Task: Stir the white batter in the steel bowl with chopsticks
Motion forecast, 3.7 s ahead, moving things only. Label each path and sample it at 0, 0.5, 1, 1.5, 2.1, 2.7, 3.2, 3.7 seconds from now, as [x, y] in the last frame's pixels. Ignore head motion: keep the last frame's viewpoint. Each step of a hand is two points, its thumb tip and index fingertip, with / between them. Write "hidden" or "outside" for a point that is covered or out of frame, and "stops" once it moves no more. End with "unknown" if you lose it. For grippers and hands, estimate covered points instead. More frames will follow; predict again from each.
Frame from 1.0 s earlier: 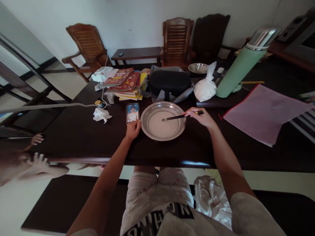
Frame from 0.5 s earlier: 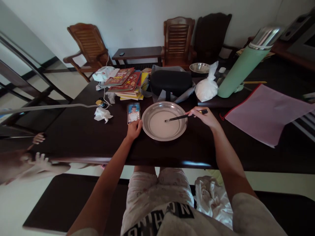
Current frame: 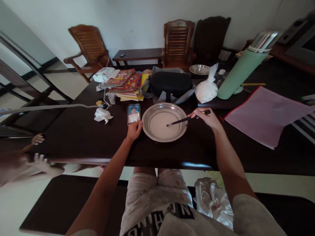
pair of black chopsticks: [188, 119] [186, 118] [188, 119] [184, 122] [187, 118] [183, 123] [179, 121] [181, 120]
right hand: [192, 111]/[190, 118] [190, 112]/[188, 119] [192, 112]/[190, 119] [188, 115]/[187, 121] [190, 112]/[189, 118] [188, 116]/[186, 122] [185, 119]/[183, 122] [185, 118]/[183, 121]

